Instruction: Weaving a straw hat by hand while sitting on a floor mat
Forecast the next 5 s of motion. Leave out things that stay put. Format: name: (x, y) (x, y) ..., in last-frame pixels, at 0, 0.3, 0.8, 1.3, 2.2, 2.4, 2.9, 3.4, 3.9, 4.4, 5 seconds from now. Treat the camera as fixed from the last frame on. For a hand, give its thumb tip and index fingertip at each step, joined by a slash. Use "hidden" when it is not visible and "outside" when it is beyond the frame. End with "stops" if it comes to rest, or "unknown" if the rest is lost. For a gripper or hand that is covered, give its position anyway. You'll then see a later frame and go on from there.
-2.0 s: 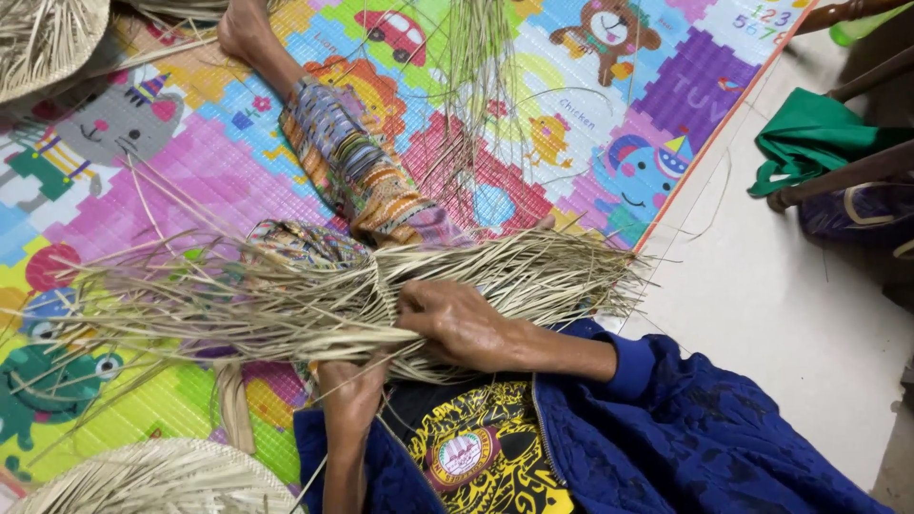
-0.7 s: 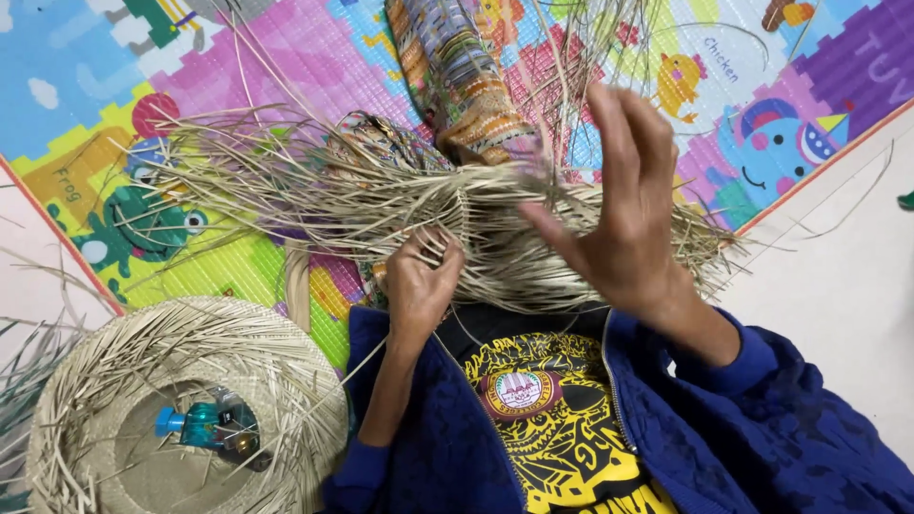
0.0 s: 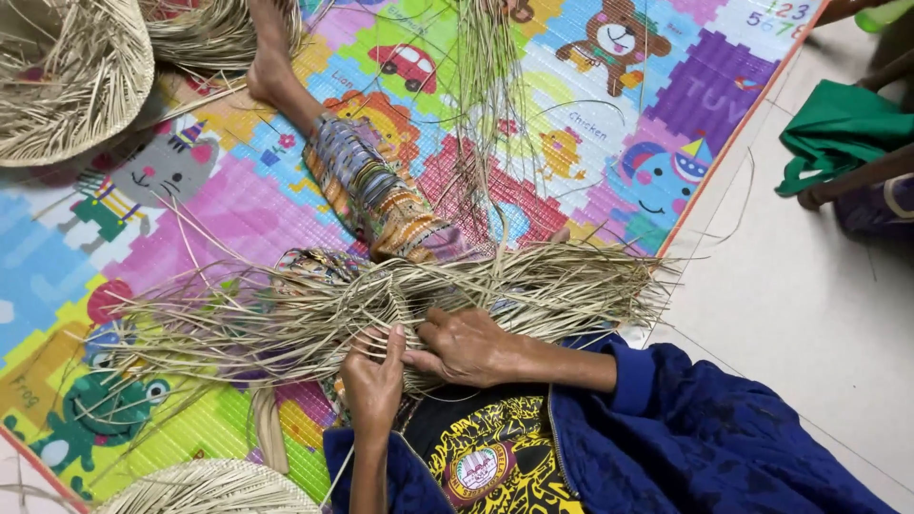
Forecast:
partly woven straw bundle with long loose strands: (396, 307) (401, 314) (416, 319) (408, 313) (413, 315) (413, 315) (411, 317) (410, 317) (394, 319) stops
left hand: (400, 334)/(393, 335) (330, 318)/(325, 321) (222, 397)/(266, 400) (406, 367)/(415, 366) (402, 344)/(396, 344) (408, 348)/(399, 342) (410, 359)/(414, 350) (401, 351)/(409, 358) (378, 357)/(382, 355) (380, 359)/(390, 363) (376, 358)/(387, 362)
right hand: (407, 362)/(431, 348) (417, 353)/(433, 351) (433, 337)/(447, 339) (417, 375)/(444, 337) (446, 358)/(451, 340) (446, 357)/(451, 339) (435, 346)/(446, 352) (443, 367)/(444, 356) (600, 304)/(609, 292) (447, 404)/(429, 340) (438, 398)/(407, 352)

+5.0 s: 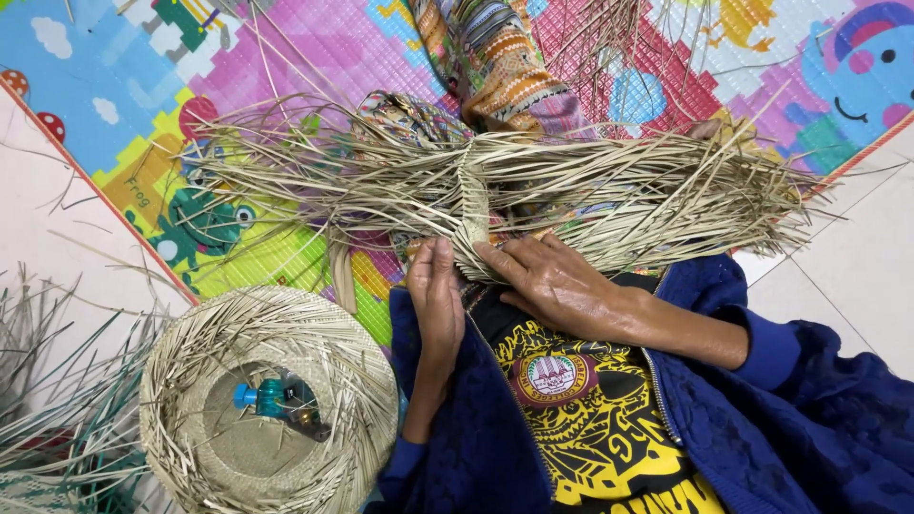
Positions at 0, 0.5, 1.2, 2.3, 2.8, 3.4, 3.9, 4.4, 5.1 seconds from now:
partly woven straw bundle with long loose strands: (474, 200) (471, 203) (473, 204) (476, 203) (487, 202) (502, 189) (492, 206) stops
left hand: (443, 239)/(455, 245) (456, 235)/(457, 242) (457, 240)/(460, 251) (461, 236)/(467, 252) (491, 242)/(485, 250) (500, 239)/(478, 236) (476, 235)/(465, 220) (445, 251)/(439, 245) (462, 252)/(467, 249)
right hand: (504, 292)/(478, 238) (503, 296)/(482, 229) (505, 291)/(481, 225) (494, 294)/(481, 223) (509, 238)/(484, 224) (456, 297)/(470, 299) (383, 447)/(370, 437) (514, 265)/(521, 237) (519, 262)/(529, 264)

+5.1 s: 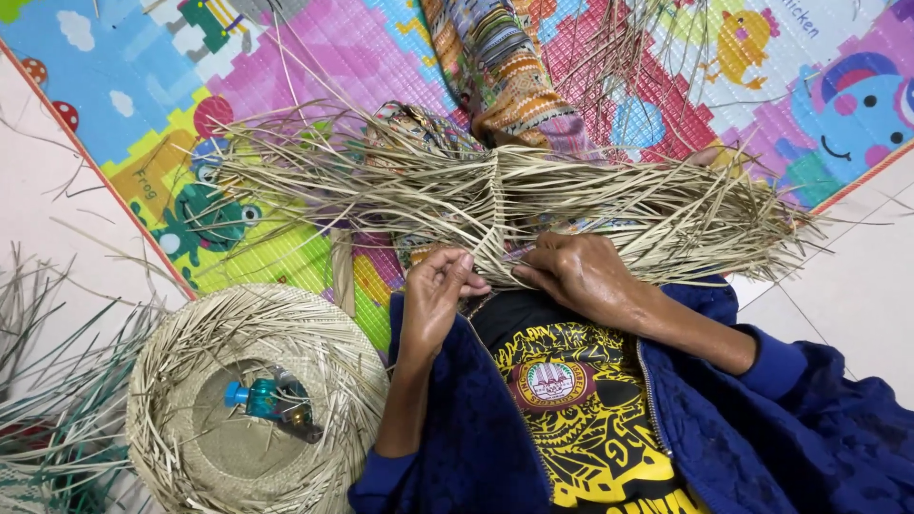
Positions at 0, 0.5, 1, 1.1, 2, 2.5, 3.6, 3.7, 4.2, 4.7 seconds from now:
partly woven straw bundle with long loose strands: (497, 208) (498, 200) (498, 203) (492, 206) (490, 211) (492, 209) (488, 197) (484, 192) (491, 194) (486, 202)
left hand: (467, 256)/(471, 254) (481, 262)/(491, 263) (468, 251)/(479, 245) (469, 248)/(481, 246) (467, 245)/(484, 261) (484, 255)/(485, 248) (466, 241)/(469, 233) (470, 240)/(469, 231) (473, 245)/(471, 239) (458, 247)/(465, 242)
right hand: (522, 269)/(531, 271) (476, 260)/(474, 245) (492, 257)/(496, 253) (494, 256)/(494, 250) (495, 255)/(496, 251) (509, 265)/(509, 249) (502, 255)/(499, 246) (499, 253)/(497, 239) (487, 263)/(492, 251) (469, 242)/(477, 239)

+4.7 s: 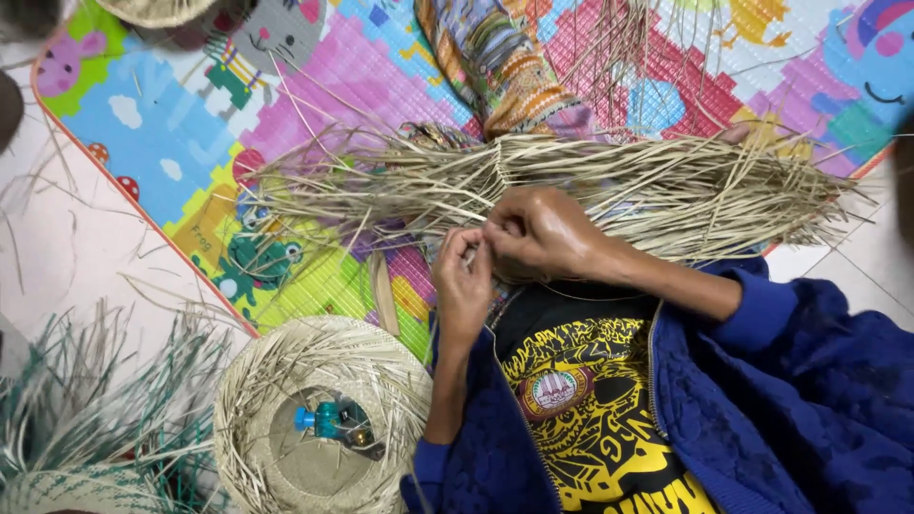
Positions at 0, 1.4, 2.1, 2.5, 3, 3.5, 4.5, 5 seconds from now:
partly woven straw bundle with long loose strands: (504, 197) (494, 218) (499, 209) (502, 198) (496, 216) (511, 196) (515, 214) (521, 210)
left hand: (485, 245)/(491, 239) (473, 249)/(482, 260) (488, 240)/(487, 243) (502, 230)/(507, 244) (488, 243)/(485, 262) (503, 219)/(509, 229) (510, 240)/(511, 257) (510, 234)/(513, 238)
right hand: (492, 238)/(501, 234) (511, 275)/(509, 260) (494, 259)/(497, 255) (540, 222)/(547, 194) (484, 242)/(485, 228) (522, 243)/(520, 232) (532, 254)/(545, 256) (532, 249)/(531, 244)

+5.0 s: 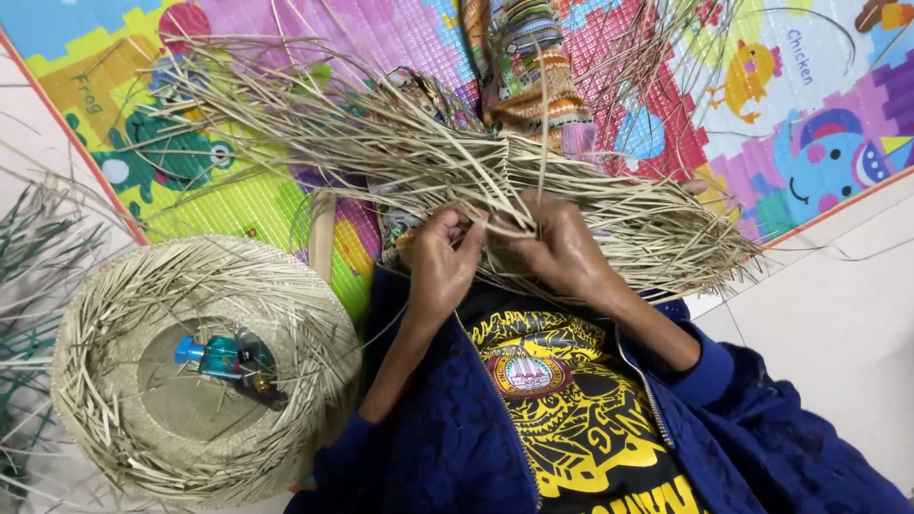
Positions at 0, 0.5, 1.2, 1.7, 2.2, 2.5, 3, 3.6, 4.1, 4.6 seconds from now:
left hand: (485, 223)/(485, 227) (489, 219)/(485, 224) (485, 215)/(485, 228) (475, 230)/(473, 240) (501, 232)/(485, 237) (488, 237)/(484, 245) (491, 239)/(493, 222) (485, 219)/(477, 248) (486, 228)/(482, 234) (510, 223)/(482, 236)
right hand: (499, 244)/(500, 238) (491, 226)/(501, 206) (510, 239)/(512, 223) (499, 261)/(507, 257) (515, 224)/(508, 231) (488, 224)/(495, 203) (490, 205)/(472, 172) (510, 248)/(517, 247) (506, 246)/(510, 240) (500, 232)/(505, 223)

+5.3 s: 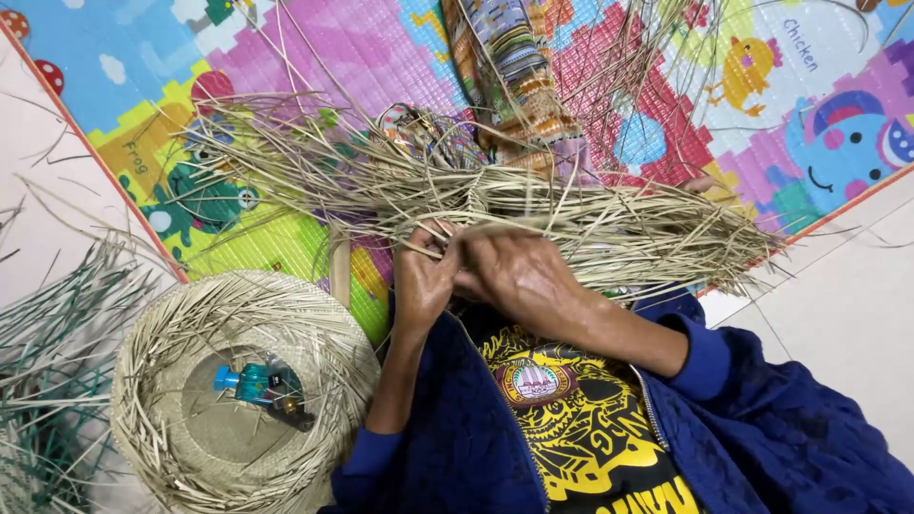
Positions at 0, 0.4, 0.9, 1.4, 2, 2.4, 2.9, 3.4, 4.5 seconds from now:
left hand: (470, 234)/(469, 240) (408, 204)/(406, 205) (201, 242)/(245, 253) (446, 254)/(452, 247) (456, 244)/(448, 246) (466, 260)/(476, 254) (440, 243)/(453, 249) (449, 253)/(454, 256) (424, 228)/(440, 245)
right hand: (460, 274)/(480, 247) (500, 279)/(505, 272) (500, 261)/(508, 268) (502, 264)/(510, 267) (500, 262)/(512, 267) (469, 280)/(499, 268) (559, 279)/(552, 264) (706, 299)/(725, 217) (488, 297)/(466, 256)

